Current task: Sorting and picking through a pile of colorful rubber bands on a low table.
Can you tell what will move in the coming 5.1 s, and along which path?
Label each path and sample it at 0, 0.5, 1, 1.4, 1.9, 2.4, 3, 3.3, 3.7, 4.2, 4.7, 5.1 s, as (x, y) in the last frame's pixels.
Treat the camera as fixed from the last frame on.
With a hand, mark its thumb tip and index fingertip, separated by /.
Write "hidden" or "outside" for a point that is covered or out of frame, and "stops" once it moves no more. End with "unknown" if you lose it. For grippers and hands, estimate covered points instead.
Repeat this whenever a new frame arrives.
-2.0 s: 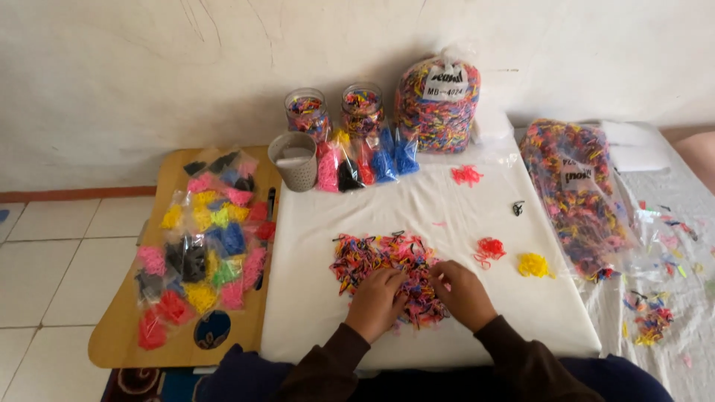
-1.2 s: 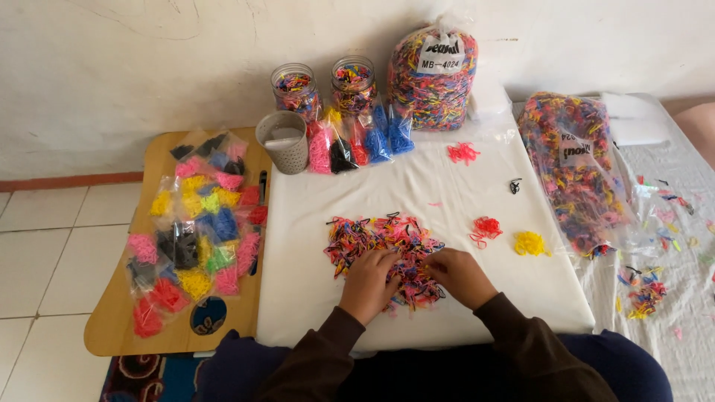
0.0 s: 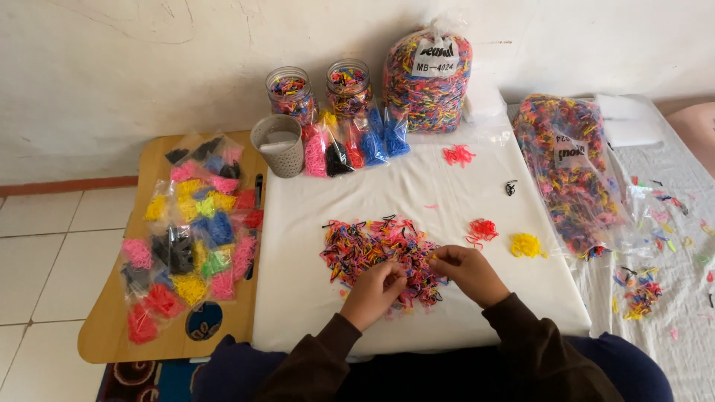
yellow rubber band: (430, 260) (435, 280) (429, 288) hidden hidden hidden hidden hidden hidden hidden hidden hidden
small tangle of yellow rubber bands: hidden hidden hidden hidden hidden hidden hidden hidden hidden (377, 254) (392, 260) (397, 268)
left hand: (403, 283)/(404, 281) (390, 280)/(396, 274) (416, 307)/(421, 300) (400, 290)/(404, 280) (397, 290)/(402, 276) (394, 290)/(392, 287) (389, 277)/(388, 271) (374, 260)/(372, 246) (373, 263)/(371, 248) (381, 258)/(379, 246) (394, 268)/(394, 255) (398, 274)/(401, 262)
right hand: (434, 264)/(431, 266) (438, 283)/(435, 279) (438, 286)/(437, 286) (503, 247)/(502, 247) (530, 247)/(528, 237) (484, 247)/(481, 242) (435, 269)/(434, 265) (435, 275)/(434, 270) (432, 269)/(433, 268) (418, 269)/(418, 256) (419, 267)/(418, 264) (418, 273)/(417, 264)

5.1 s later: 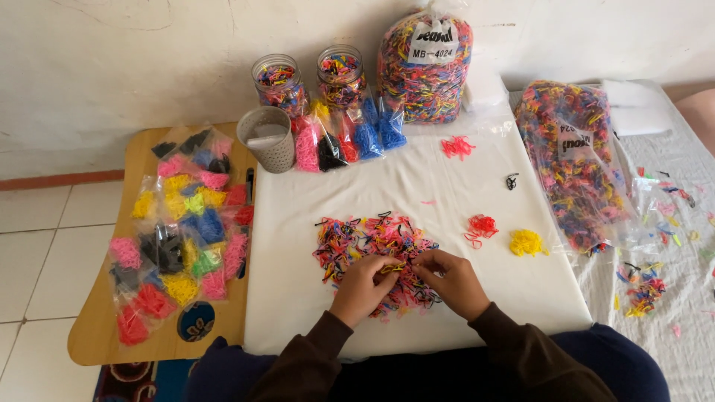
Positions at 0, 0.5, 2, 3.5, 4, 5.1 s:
small tangle of yellow rubber bands: (394, 268) (400, 275) (420, 259) (405, 265) (409, 275) hidden
left hand: (395, 275)/(399, 262) (401, 281)/(407, 270) (413, 286)/(410, 257) (398, 267)/(398, 261) (403, 277)/(409, 270) (391, 283)/(393, 265)
right hand: (416, 273)/(416, 264) (413, 276)/(410, 268) (432, 263)/(427, 253) (420, 275)/(418, 269) (414, 285)/(411, 271) (525, 235)/(523, 220)

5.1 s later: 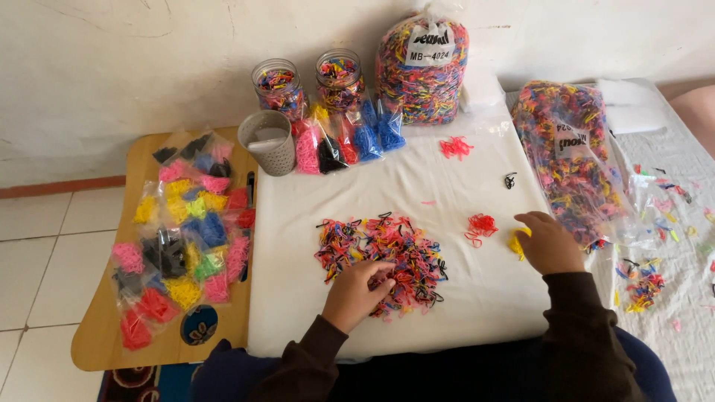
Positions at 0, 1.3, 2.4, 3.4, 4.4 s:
small pile of yellow rubber bands: (520, 242) (501, 277) stops
left hand: (390, 284)/(391, 266) (391, 290)/(395, 278) (403, 305)/(411, 288) (409, 308)/(412, 292) (405, 308)/(414, 293)
right hand: (521, 234)/(519, 220) (528, 261)/(529, 259) (490, 253)/(476, 248) (552, 255)/(538, 240) (509, 194)/(507, 175)

